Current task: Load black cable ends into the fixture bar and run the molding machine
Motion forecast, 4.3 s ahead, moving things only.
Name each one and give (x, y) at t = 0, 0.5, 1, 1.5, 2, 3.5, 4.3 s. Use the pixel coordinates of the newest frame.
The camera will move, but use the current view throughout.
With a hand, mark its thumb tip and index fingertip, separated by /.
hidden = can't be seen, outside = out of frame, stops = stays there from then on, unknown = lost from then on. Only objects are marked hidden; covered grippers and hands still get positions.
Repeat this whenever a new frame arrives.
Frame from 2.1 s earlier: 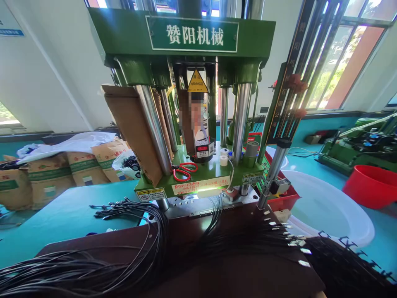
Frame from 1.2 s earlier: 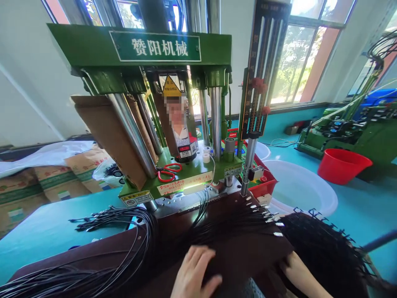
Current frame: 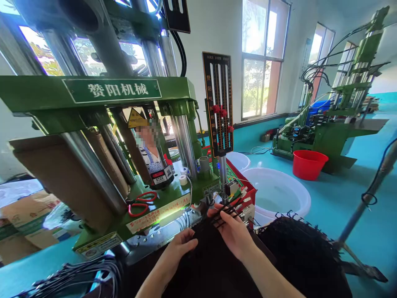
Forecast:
bunch of black cables with metal plugs: (214, 220) (217, 223) (221, 224) (224, 225) (234, 228) (243, 221) (238, 231)
left hand: (199, 240)/(197, 241) (209, 228)/(203, 232) (209, 231)/(205, 235) (211, 226)/(209, 234) (230, 238)/(230, 249) (237, 223)/(238, 231) (240, 232)/(243, 231)
right hand: (222, 213)/(219, 206) (227, 214)/(224, 211) (235, 215)/(234, 213) (237, 216)/(234, 219) (235, 222)/(231, 220) (254, 212)/(246, 203) (245, 236)/(231, 220)

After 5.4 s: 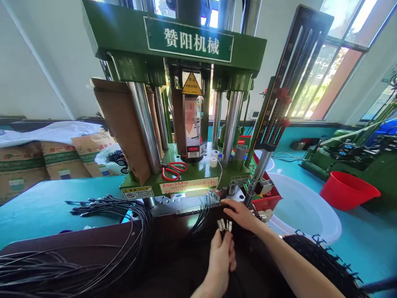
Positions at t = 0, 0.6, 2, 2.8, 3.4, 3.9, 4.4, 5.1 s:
metal fixture bar: (205, 208) (227, 224) (246, 218) (246, 222) (240, 221) (235, 223) (233, 226) (228, 229)
bunch of black cables with metal plugs: (224, 232) (225, 238) (238, 243) (236, 243) (234, 242) (229, 243) (227, 247) (226, 250)
left hand: (235, 230)/(232, 238) (232, 232)/(231, 240) (249, 238)/(242, 247) unknown
right hand: (226, 210)/(218, 207) (248, 243)/(235, 237) (253, 238)/(244, 229) (252, 239)/(243, 230) (250, 241)/(240, 232) (250, 243)/(239, 234) (248, 244)/(238, 235) (244, 249)/(235, 238)

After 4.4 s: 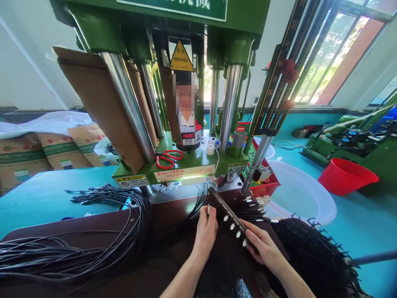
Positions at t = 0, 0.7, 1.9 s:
metal fixture bar: (229, 213) (225, 216) (223, 222)
bunch of black cables with metal plugs: (223, 231) (222, 234) (220, 239)
left hand: (216, 209)/(216, 217) (223, 214)/(215, 222) (213, 212)/(210, 227)
right hand: (245, 229)/(235, 220) (240, 233)/(232, 223) (240, 240)/(231, 226)

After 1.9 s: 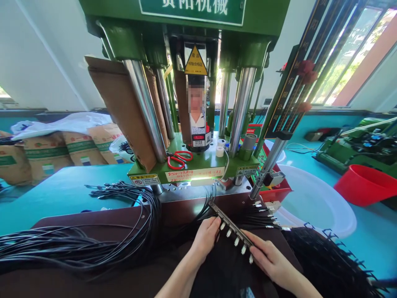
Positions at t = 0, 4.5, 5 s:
metal fixture bar: (232, 226) (208, 209) (208, 209)
metal fixture bar: hidden (205, 172) (210, 179)
bunch of black cables with metal plugs: (228, 244) (218, 219) (218, 219)
bunch of black cables with molded ends: (206, 208) (205, 195) (77, 194)
left hand: (222, 215)/(218, 231) (215, 192)/(216, 196) (99, 197)/(100, 204)
right hand: (250, 247)/(240, 231) (221, 158)/(219, 164) (231, 169)/(229, 173)

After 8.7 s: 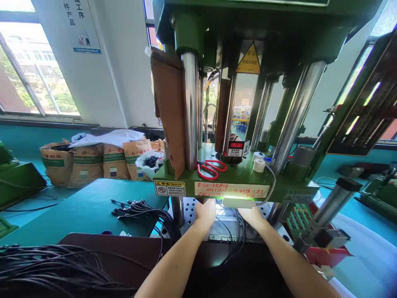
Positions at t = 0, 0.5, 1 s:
right hand: (237, 202)/(230, 199) (231, 205)/(225, 203) (228, 201)/(223, 202)

